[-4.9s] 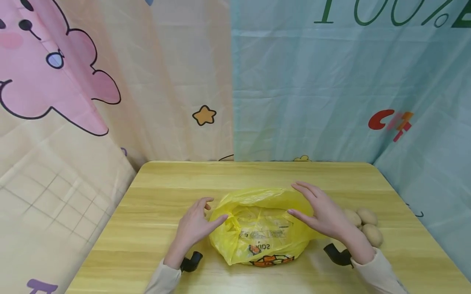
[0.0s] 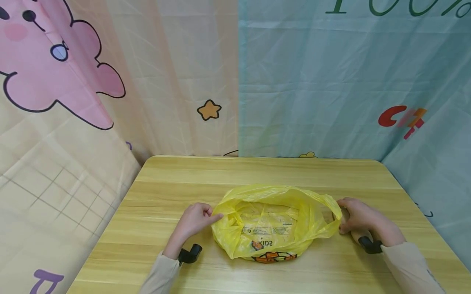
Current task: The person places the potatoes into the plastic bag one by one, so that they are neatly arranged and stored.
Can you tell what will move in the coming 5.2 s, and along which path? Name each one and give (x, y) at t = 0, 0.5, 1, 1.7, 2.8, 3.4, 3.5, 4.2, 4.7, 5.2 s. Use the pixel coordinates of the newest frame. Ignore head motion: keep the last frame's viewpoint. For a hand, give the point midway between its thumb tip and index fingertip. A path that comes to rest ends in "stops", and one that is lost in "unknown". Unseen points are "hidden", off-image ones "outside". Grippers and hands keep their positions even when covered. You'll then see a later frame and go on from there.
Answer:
light brown potato: (345, 216) (345, 216) (346, 215) (347, 214) (351, 211) (354, 209) (354, 208) (358, 203) (359, 200) (358, 197)
right hand: (338, 223) (338, 223) (337, 221) (339, 217) (346, 211) (349, 209) (350, 209) (352, 204) (354, 203) (354, 200)

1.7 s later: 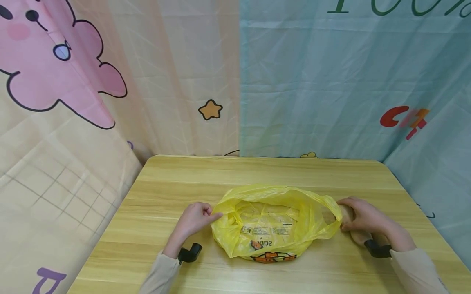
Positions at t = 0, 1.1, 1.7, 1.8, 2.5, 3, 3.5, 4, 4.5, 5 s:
light brown potato: (347, 215) (351, 212) (355, 210) (355, 209) (358, 204) (359, 201) (358, 198) (355, 197) (347, 196) (334, 198)
right hand: (339, 218) (347, 212) (350, 210) (350, 210) (353, 205) (355, 203) (354, 201) (351, 200) (342, 200) (329, 201)

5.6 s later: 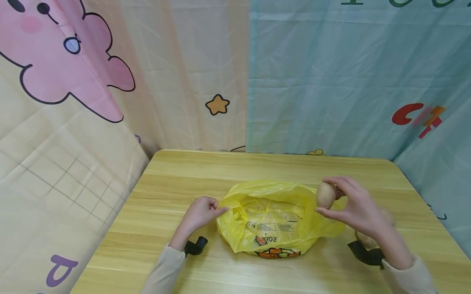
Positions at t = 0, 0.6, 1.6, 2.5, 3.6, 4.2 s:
light brown potato: (326, 195) (310, 199) (285, 203) (271, 206) (263, 207) (261, 209)
right hand: (320, 199) (304, 202) (277, 206) (264, 209) (258, 210) (257, 213)

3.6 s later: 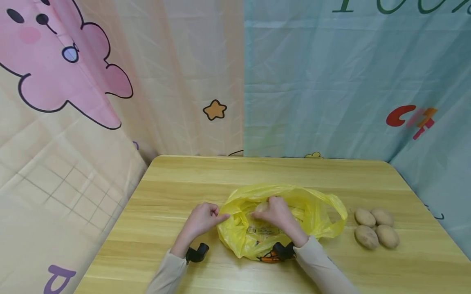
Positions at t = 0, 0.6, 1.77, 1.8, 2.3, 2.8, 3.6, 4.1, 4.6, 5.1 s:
right hand: (257, 214) (256, 216) (255, 212) (255, 212) (261, 215) (269, 210) (284, 206) (300, 196) (320, 189) (339, 185)

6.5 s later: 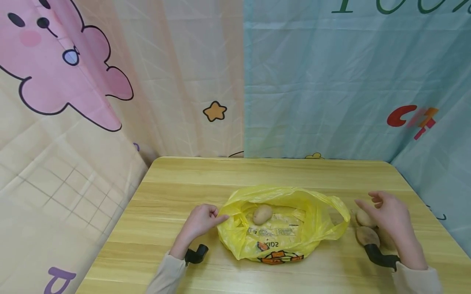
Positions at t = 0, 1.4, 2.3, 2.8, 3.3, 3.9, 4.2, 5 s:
right hand: (363, 199) (362, 211) (363, 218) (363, 215) stops

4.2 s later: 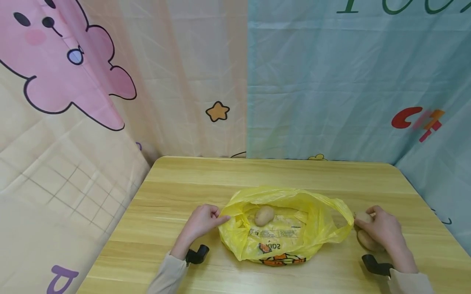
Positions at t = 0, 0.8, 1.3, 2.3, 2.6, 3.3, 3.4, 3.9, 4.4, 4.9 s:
light brown potato: (364, 220) (364, 219) (365, 220) (367, 219) (367, 217) (370, 215) (370, 215) (371, 212) (372, 209) (373, 206)
right hand: (363, 217) (363, 217) (365, 217) (367, 215) (369, 214) (371, 213) (371, 212) (371, 211) (373, 209) (373, 205)

